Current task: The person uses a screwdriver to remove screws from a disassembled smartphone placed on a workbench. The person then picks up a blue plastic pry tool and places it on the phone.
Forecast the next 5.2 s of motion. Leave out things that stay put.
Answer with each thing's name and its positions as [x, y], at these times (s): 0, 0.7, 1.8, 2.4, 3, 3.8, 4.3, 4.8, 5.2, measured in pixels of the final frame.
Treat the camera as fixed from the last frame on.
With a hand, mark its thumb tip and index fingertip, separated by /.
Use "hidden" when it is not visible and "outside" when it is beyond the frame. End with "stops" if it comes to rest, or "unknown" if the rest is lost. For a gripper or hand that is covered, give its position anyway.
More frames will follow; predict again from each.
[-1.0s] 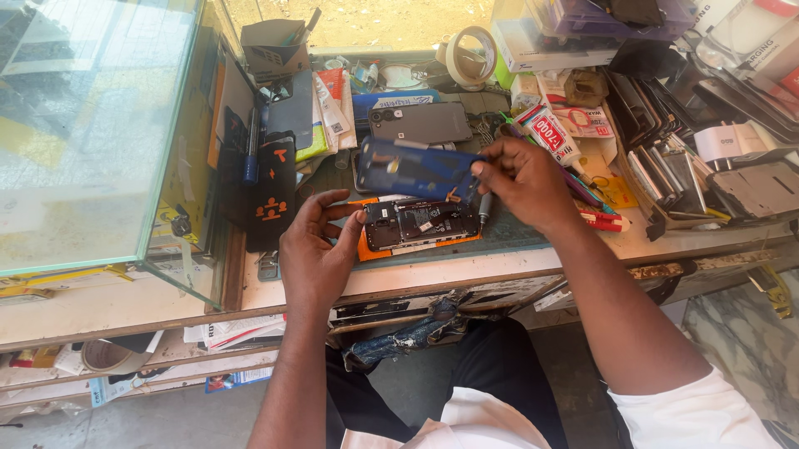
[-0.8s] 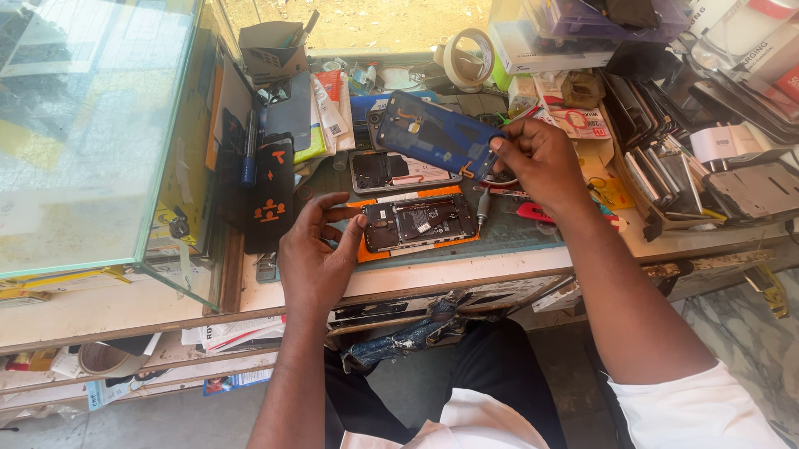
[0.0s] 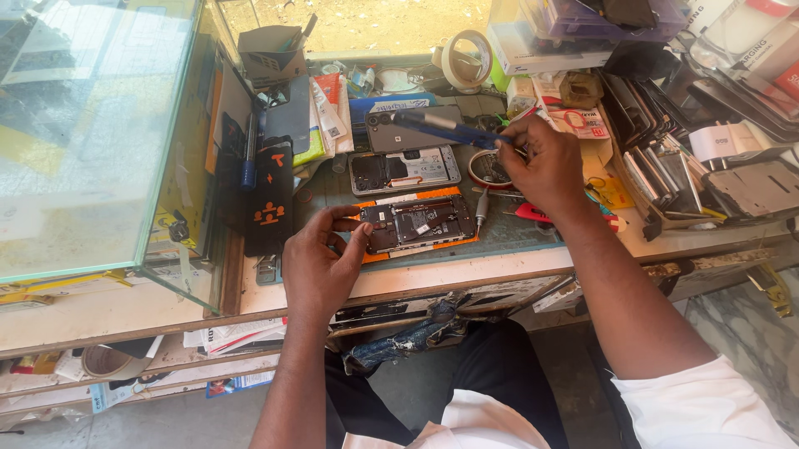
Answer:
blue phone back cover: [449, 130] [437, 139] [409, 189] [415, 214] [420, 217] [422, 219] [421, 222] [419, 223] [415, 212]
disassembled black smartphone: [417, 222] [417, 222] [417, 222] [417, 222] [417, 222] [417, 222] [417, 252] [414, 253] [420, 241]
left hand: [368, 226]/[356, 213] [360, 224]/[348, 205] [370, 227]/[345, 192] [379, 225]/[353, 204] [394, 252]/[359, 208] [389, 254]/[364, 203] [387, 258]/[366, 192] [387, 256]/[359, 183] [388, 251]/[345, 179]
right hand: [502, 144]/[508, 137] [493, 158]/[502, 150] [463, 189]/[467, 180] [471, 237]/[469, 207] [463, 190]/[446, 177] [494, 235]/[491, 207] [459, 249]/[428, 192] [455, 250]/[424, 197] [446, 241]/[430, 194]

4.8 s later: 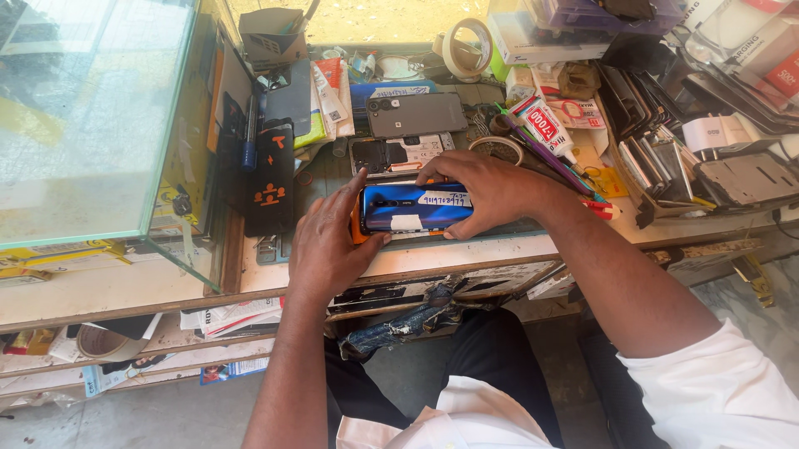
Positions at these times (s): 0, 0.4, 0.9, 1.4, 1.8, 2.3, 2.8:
blue phone back cover: [418, 207] [415, 196] [422, 180] [419, 183] [394, 238] [408, 240] [430, 240]
disassembled black smartphone: [418, 224] [417, 212] [423, 191] [422, 192] [394, 253] [404, 257] [422, 256]
orange and white Dialax packet: [407, 222] [407, 222] [433, 191] [443, 184] stops
left hand: [386, 240]/[360, 165] [388, 235]/[346, 161] [400, 236]/[349, 196] [407, 227]/[363, 195] [367, 254]/[335, 215] [380, 250]/[339, 211] [412, 256]/[381, 212]
right hand: [453, 235]/[424, 182] [446, 226]/[429, 180] [468, 219]/[451, 189] [461, 221]/[449, 193] [425, 285]/[417, 240] [437, 275]/[430, 226] [452, 279]/[437, 229]

